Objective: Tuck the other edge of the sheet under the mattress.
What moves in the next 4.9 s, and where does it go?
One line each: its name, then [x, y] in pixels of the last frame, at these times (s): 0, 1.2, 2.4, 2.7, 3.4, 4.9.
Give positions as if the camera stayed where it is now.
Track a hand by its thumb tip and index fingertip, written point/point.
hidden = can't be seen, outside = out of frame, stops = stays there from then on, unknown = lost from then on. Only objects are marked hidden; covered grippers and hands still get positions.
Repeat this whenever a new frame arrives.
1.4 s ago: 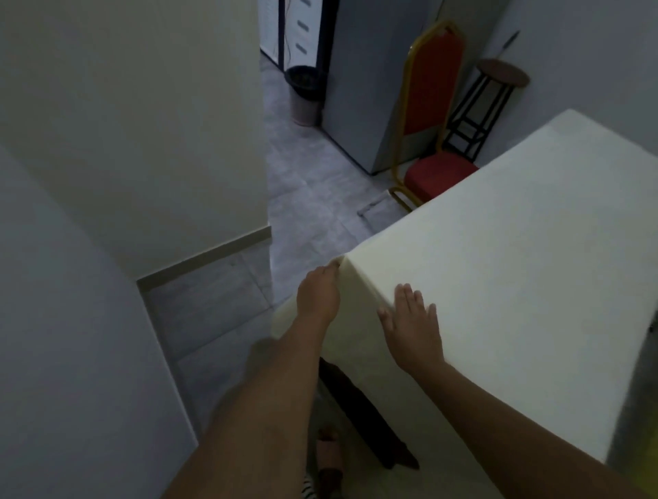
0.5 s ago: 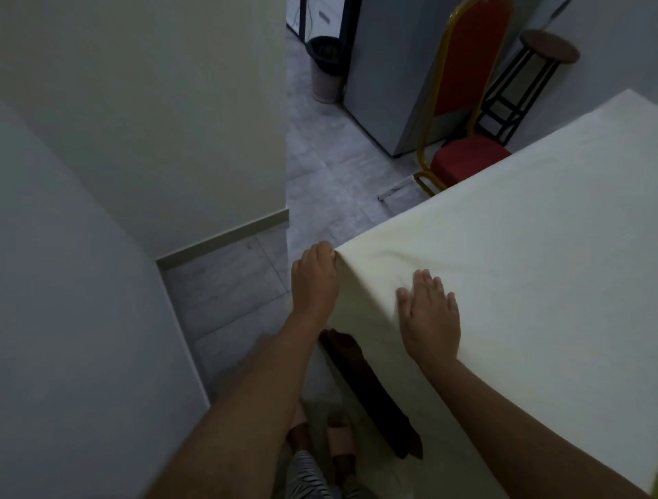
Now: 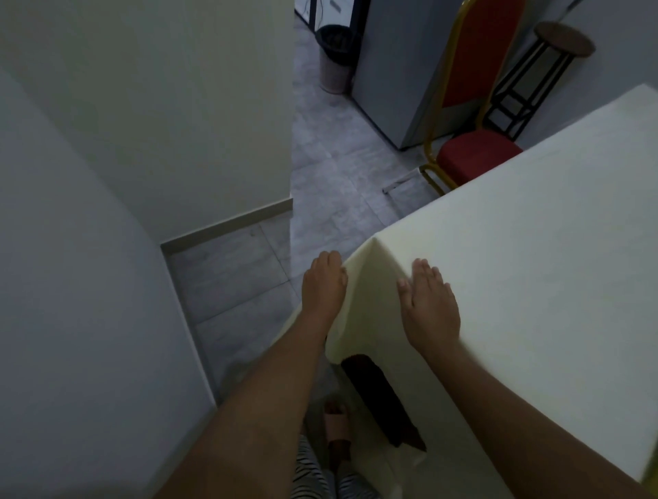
white sheet: [550, 273] [545, 282] [530, 276] [527, 276] [542, 276] [580, 251]
left hand: [335, 273]/[335, 271] [331, 269]/[319, 262] [341, 284]/[343, 258] [343, 292]/[336, 266] [355, 338]/[342, 319] [601, 457]/[619, 445]
right hand: [404, 280]/[419, 261] [401, 279]/[417, 263] [400, 279]/[416, 261] [399, 281]/[414, 261] [403, 292]/[417, 266] outside

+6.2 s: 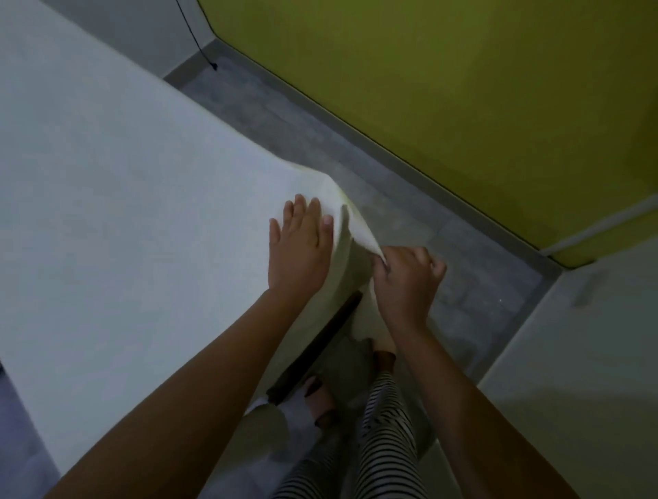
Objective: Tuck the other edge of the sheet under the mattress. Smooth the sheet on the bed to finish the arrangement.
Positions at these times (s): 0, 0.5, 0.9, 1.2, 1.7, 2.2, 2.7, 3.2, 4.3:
white sheet: [118, 221] [127, 214] [82, 207] [82, 207] [82, 207] [55, 201] [28, 195] [19, 190] [56, 171]
left hand: [325, 217]/[313, 195] [329, 222]/[318, 198] [291, 236]/[285, 206] [253, 279]/[247, 246] [142, 349]/[135, 314] [61, 406]/[109, 379] [52, 411]/[64, 362] [11, 400]/[70, 336] outside/[42, 240]
right hand: [383, 259]/[381, 263] [378, 314]/[380, 320] [392, 374]/[388, 379] [389, 321]/[386, 327] [309, 297]/[308, 286] [128, 401]/[161, 357] [92, 416]/[134, 374] [78, 406]/[133, 368] [11, 305]/[85, 282]

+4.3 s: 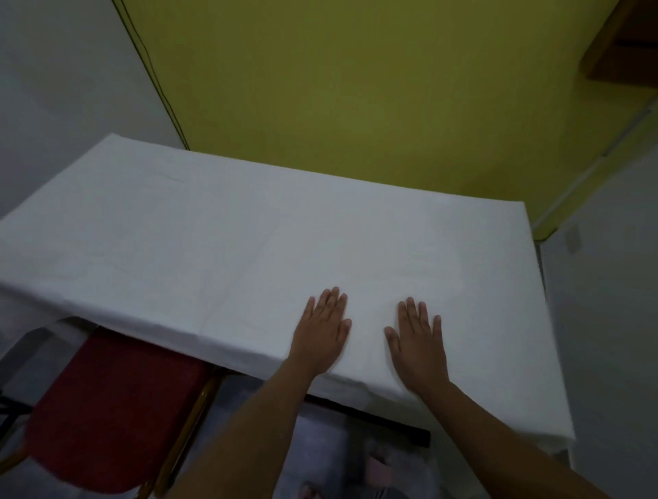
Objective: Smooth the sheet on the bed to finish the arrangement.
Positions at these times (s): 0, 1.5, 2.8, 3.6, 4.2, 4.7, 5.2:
white sheet: [283, 252] [246, 247] [283, 257] [252, 254] [239, 254] [263, 252] [252, 260]
left hand: [348, 317]/[341, 291] [13, 251]/[13, 242] [136, 222]/[131, 210] [196, 256]/[204, 243] [286, 312]/[296, 296] [335, 329]/[343, 306] [338, 339]/[344, 317]
right hand: [392, 326]/[405, 302] [71, 271]/[93, 251] [253, 170]/[268, 163] [338, 292]/[362, 285] [365, 315]/[385, 300] [473, 338]/[501, 332] [405, 341]/[428, 325]

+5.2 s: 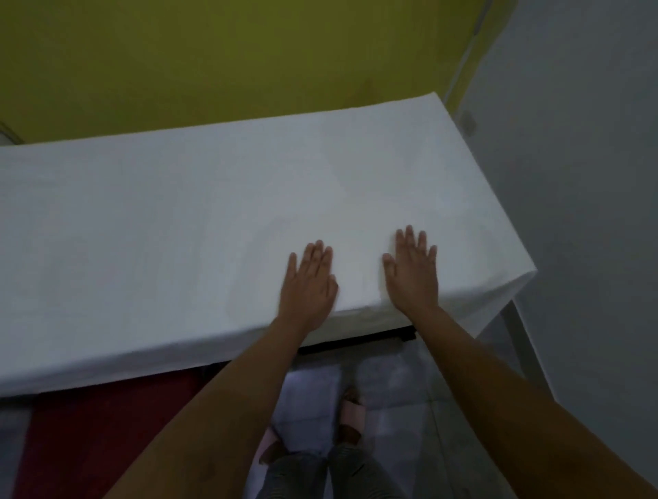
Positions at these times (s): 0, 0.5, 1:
white sheet: [200, 242] [200, 232] [173, 244]
left hand: [329, 280]/[324, 259] [144, 319]/[140, 297] [31, 373]/[27, 353]
right hand: [389, 255]/[402, 233] [336, 265]/[350, 243] [214, 310]/[235, 276]

